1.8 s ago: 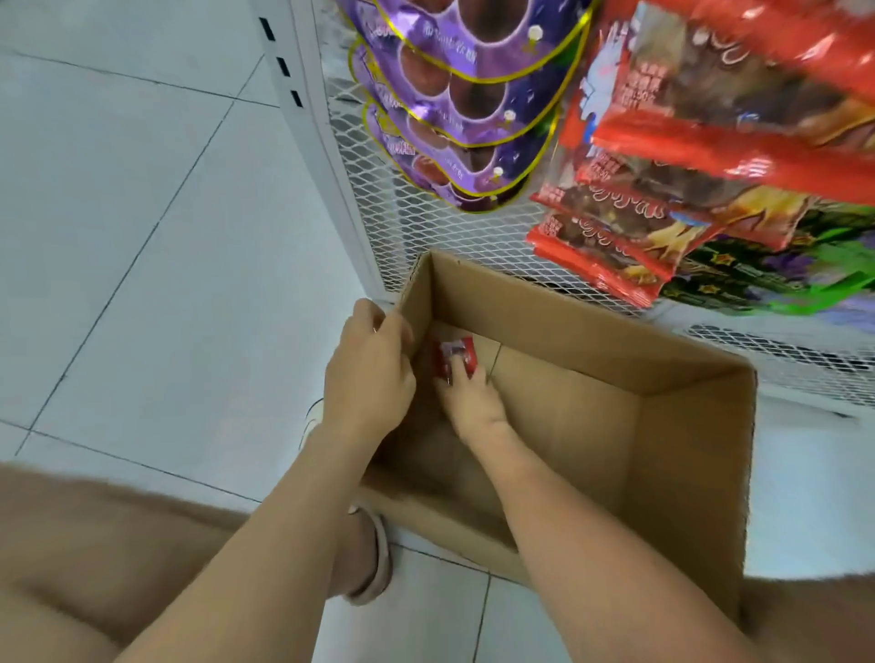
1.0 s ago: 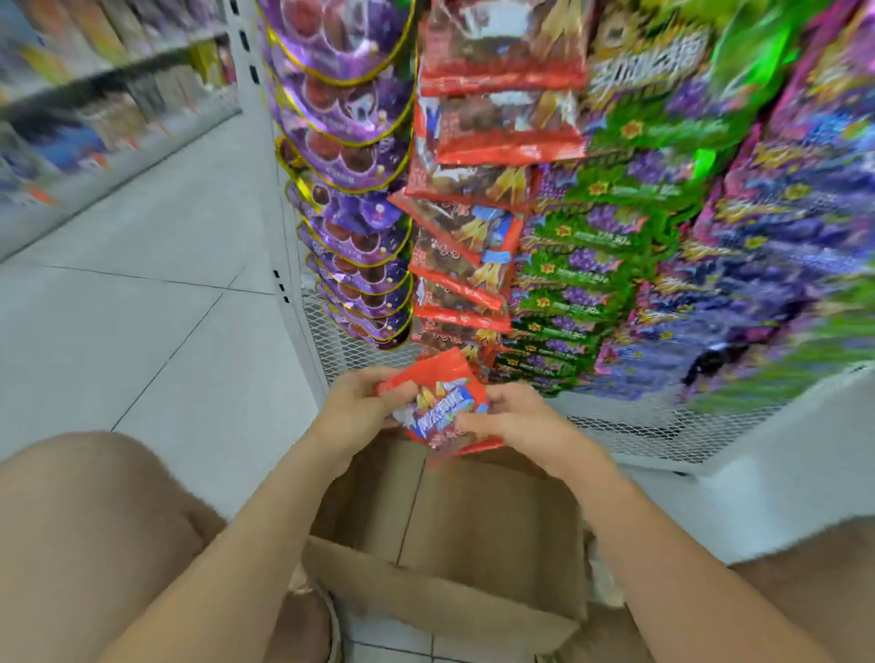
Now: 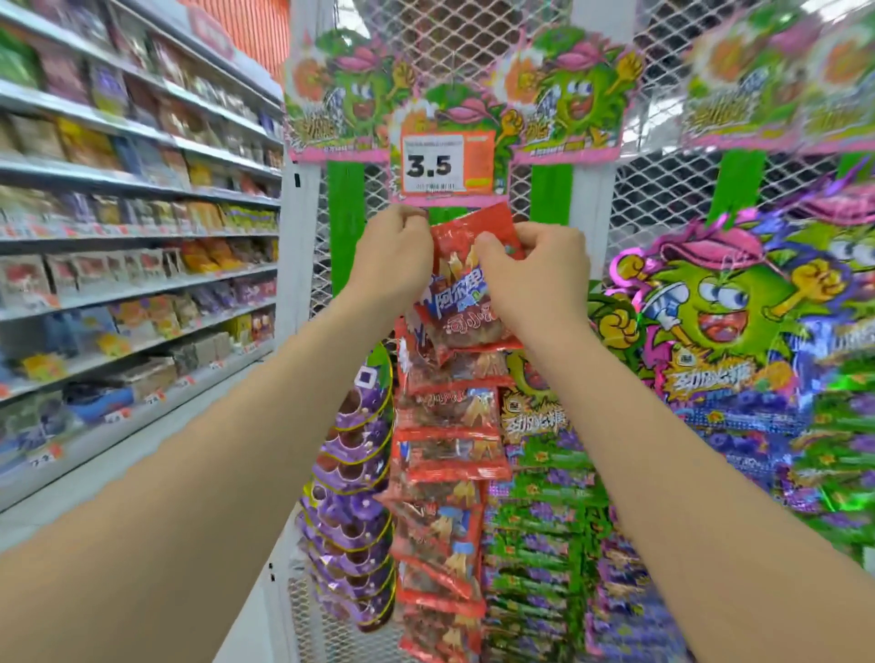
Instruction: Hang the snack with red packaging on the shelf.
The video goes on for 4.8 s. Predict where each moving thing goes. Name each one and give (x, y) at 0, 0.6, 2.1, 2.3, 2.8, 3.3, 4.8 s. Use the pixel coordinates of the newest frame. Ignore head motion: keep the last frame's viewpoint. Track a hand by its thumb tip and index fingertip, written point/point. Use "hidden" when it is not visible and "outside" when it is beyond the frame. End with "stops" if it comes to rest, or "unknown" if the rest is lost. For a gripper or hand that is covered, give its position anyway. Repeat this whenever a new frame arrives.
red snack packet: (465, 284) (457, 262) (451, 289) (443, 288) stops
left hand: (416, 221)/(438, 228) (457, 197)/(431, 215) (393, 338)/(390, 346) (383, 400)/(382, 398) (382, 493)/(390, 492) (384, 534)/(387, 504) (412, 509)/(450, 457)
right hand: (487, 235)/(485, 267) (483, 203)/(483, 238) (486, 318)/(488, 350) (487, 388)/(485, 397) (471, 512)/(482, 497) (453, 563)/(460, 570) (468, 608)/(463, 621)

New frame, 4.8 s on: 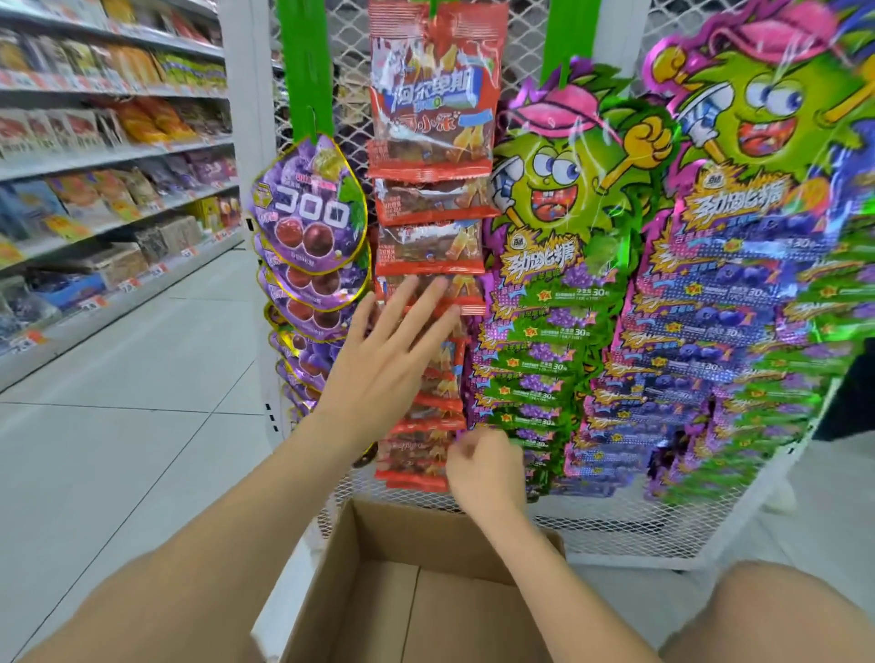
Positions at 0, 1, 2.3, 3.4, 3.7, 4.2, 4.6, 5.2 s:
strip of purple grape candy pouches: (312, 294) (312, 300) (311, 325) (325, 314) (314, 308) stops
strip of green cartoon candy bags: (550, 287) (550, 287) (550, 287) (550, 287) (550, 287) (532, 314) (534, 304) (566, 298)
left hand: (408, 357)/(447, 305) (342, 353)/(322, 329) (318, 312)/(302, 295) (353, 291)/(317, 222) (434, 292)/(440, 227) (465, 274)/(506, 176) (466, 276)/(475, 202) (422, 292)/(454, 207)
right hand: (463, 442)/(458, 453) (423, 360)/(447, 284) (417, 370)/(409, 294) (422, 348)/(452, 279) (445, 337)/(469, 303) (585, 115)/(626, 45) (571, 77)/(585, 74) (624, 49)/(619, 96)

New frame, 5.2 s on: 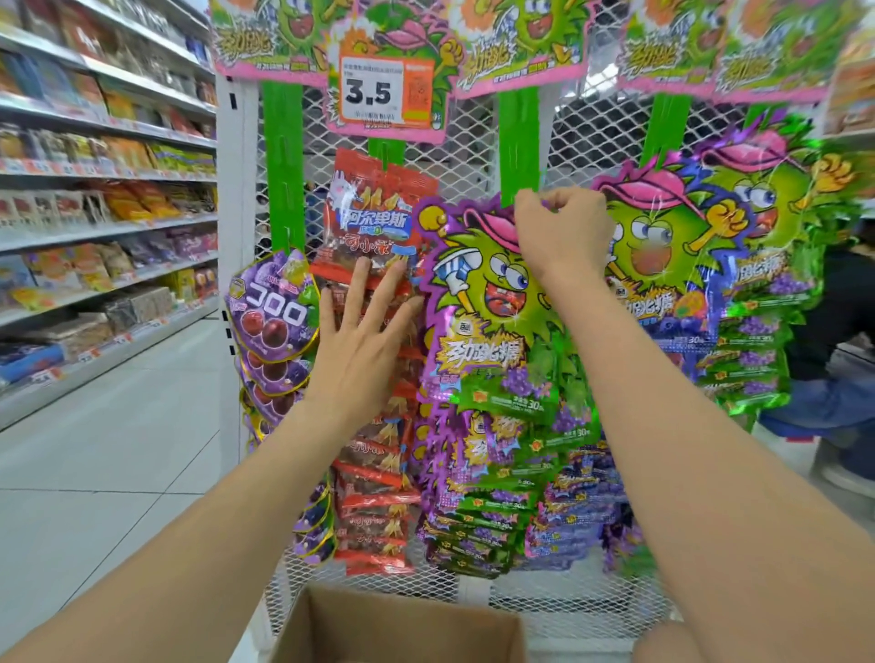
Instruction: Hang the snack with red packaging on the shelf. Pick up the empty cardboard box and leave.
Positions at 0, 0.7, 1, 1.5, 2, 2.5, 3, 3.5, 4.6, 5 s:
open cardboard box: (399, 630) (399, 630) (399, 630) (399, 630) (399, 630) (399, 630) outside outside outside outside
strip of green cartoon candy bags: (499, 383) (489, 383) (485, 381) (491, 382) (493, 371) (470, 460) (470, 460) (470, 460) (470, 460) hidden
left hand: (378, 375)/(405, 305) (395, 440)/(400, 412) (452, 446)/(424, 446) (521, 420)/(535, 351) (467, 464)/(478, 449) (315, 659)/(310, 649) outside outside outside outside
right hand: (525, 201)/(527, 231) (511, 434)/(555, 399) (504, 456)/(536, 406) (560, 392)/(591, 338) (536, 485)/(528, 460) (409, 633)/(407, 652) outside outside (24, 276)/(15, 271) (118, 225)/(121, 224)

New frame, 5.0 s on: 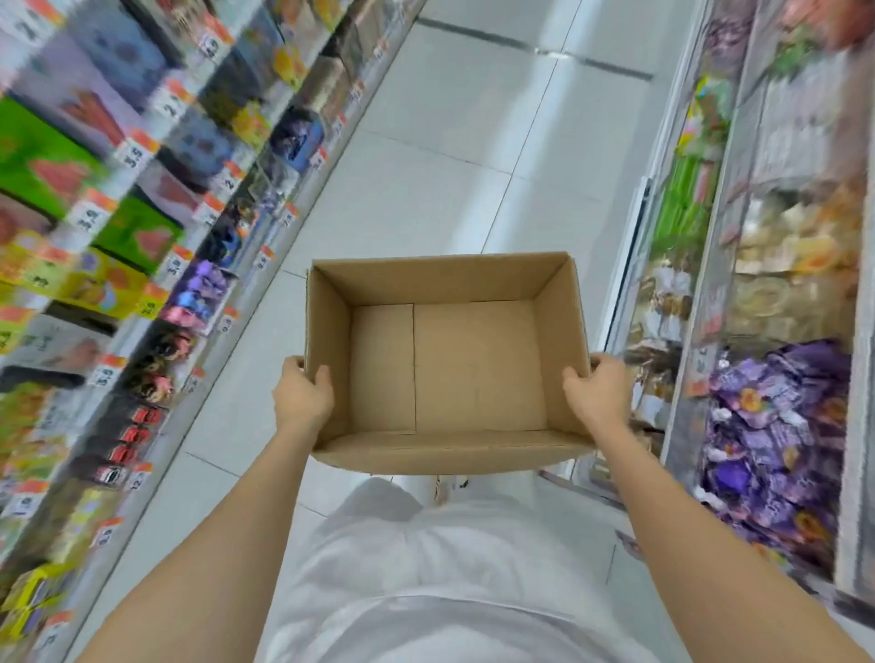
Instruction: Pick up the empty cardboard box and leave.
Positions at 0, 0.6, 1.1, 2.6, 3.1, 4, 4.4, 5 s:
open cardboard box: (447, 364) outside outside outside outside outside outside outside
left hand: (322, 366)/(304, 366) (338, 46)/(320, 55) outside outside outside outside outside outside
right hand: (568, 372)/(574, 377) (537, 72)/(538, 68) outside outside outside outside outside outside

